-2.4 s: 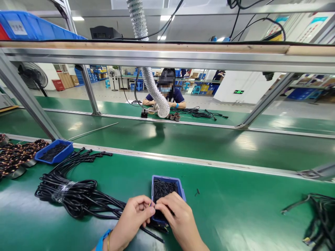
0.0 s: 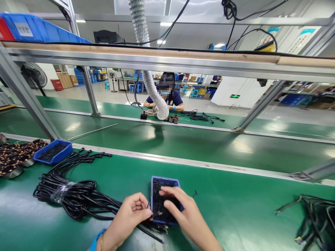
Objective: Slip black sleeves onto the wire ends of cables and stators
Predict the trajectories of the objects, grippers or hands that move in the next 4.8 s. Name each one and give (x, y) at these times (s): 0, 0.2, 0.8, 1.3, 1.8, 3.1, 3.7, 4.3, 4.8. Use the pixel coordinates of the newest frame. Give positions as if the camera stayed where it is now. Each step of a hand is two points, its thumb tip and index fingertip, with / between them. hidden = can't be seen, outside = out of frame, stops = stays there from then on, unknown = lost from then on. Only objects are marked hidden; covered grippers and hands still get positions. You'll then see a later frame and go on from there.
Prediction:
black cable with exposed wire ends: (148, 211) (151, 225) (146, 203) (150, 210) stops
left hand: (155, 214)/(147, 211) (159, 234)/(148, 225) (152, 201)/(150, 202) (157, 210)/(152, 210) (158, 213)/(154, 213) (156, 211)/(152, 212) (157, 214)/(153, 214) (156, 214)/(152, 213) (156, 213)/(149, 208)
right hand: (162, 202)/(158, 191) (166, 200)/(161, 193) (166, 190)/(166, 197) (163, 197)/(161, 204) (161, 200)/(160, 206) (159, 200)/(155, 203) (159, 198)/(155, 200) (158, 199)/(154, 202) (154, 205)/(150, 200)

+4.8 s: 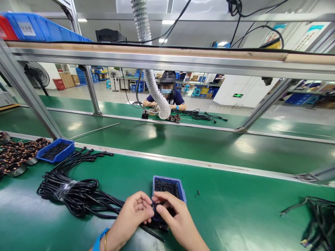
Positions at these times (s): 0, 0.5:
right hand: (156, 205)/(151, 199) (149, 215)/(150, 213)

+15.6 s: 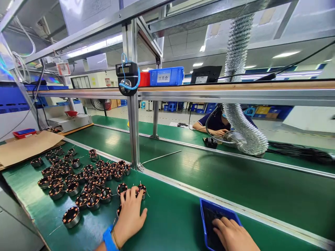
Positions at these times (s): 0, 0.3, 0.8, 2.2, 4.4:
copper-wound ring stator: (141, 191) (166, 215) (167, 216) outside (185, 234)
copper-wound ring stator: hidden (153, 213) (154, 221) (154, 221) outside
copper-wound ring stator: (120, 211) (136, 225) (139, 226) stops
copper-wound ring stator: (122, 190) (138, 202) (142, 196) (135, 199) (135, 199)
left hand: (142, 209)/(144, 191) (156, 235)/(167, 215) (141, 202)/(150, 191) outside outside
right hand: (215, 223)/(212, 227) (221, 222)/(214, 222) (226, 226)/(219, 223) (199, 246)/(197, 250) outside

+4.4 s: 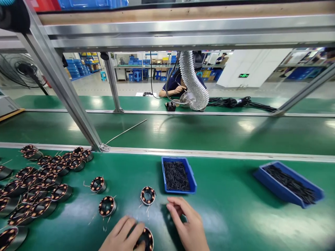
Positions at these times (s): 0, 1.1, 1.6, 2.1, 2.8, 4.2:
copper-wound ring stator: (144, 239) (146, 228) (146, 228) (143, 209) (141, 176) (141, 176)
copper-wound ring stator: (107, 206) (107, 206) (107, 206) (107, 206) (108, 207) (143, 221)
left hand: (146, 238)/(143, 241) (160, 230)/(145, 224) (154, 232)/(144, 223) (139, 216)/(141, 211) (108, 218)/(112, 210) (142, 222)/(146, 214)
right hand: (169, 205)/(166, 201) (158, 217)/(155, 219) (156, 219)/(153, 221) (159, 222)/(153, 207) (173, 173)/(171, 175) (150, 202)/(147, 207)

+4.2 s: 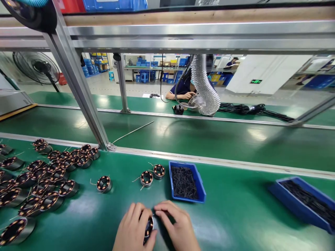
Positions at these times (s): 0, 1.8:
copper-wound ring stator: (148, 227) (137, 196)
copper-wound ring stator: (104, 184) (147, 233)
left hand: (147, 227)/(151, 219) (152, 239)/(149, 241)
right hand: (157, 208)/(153, 212) (157, 216)/(154, 216)

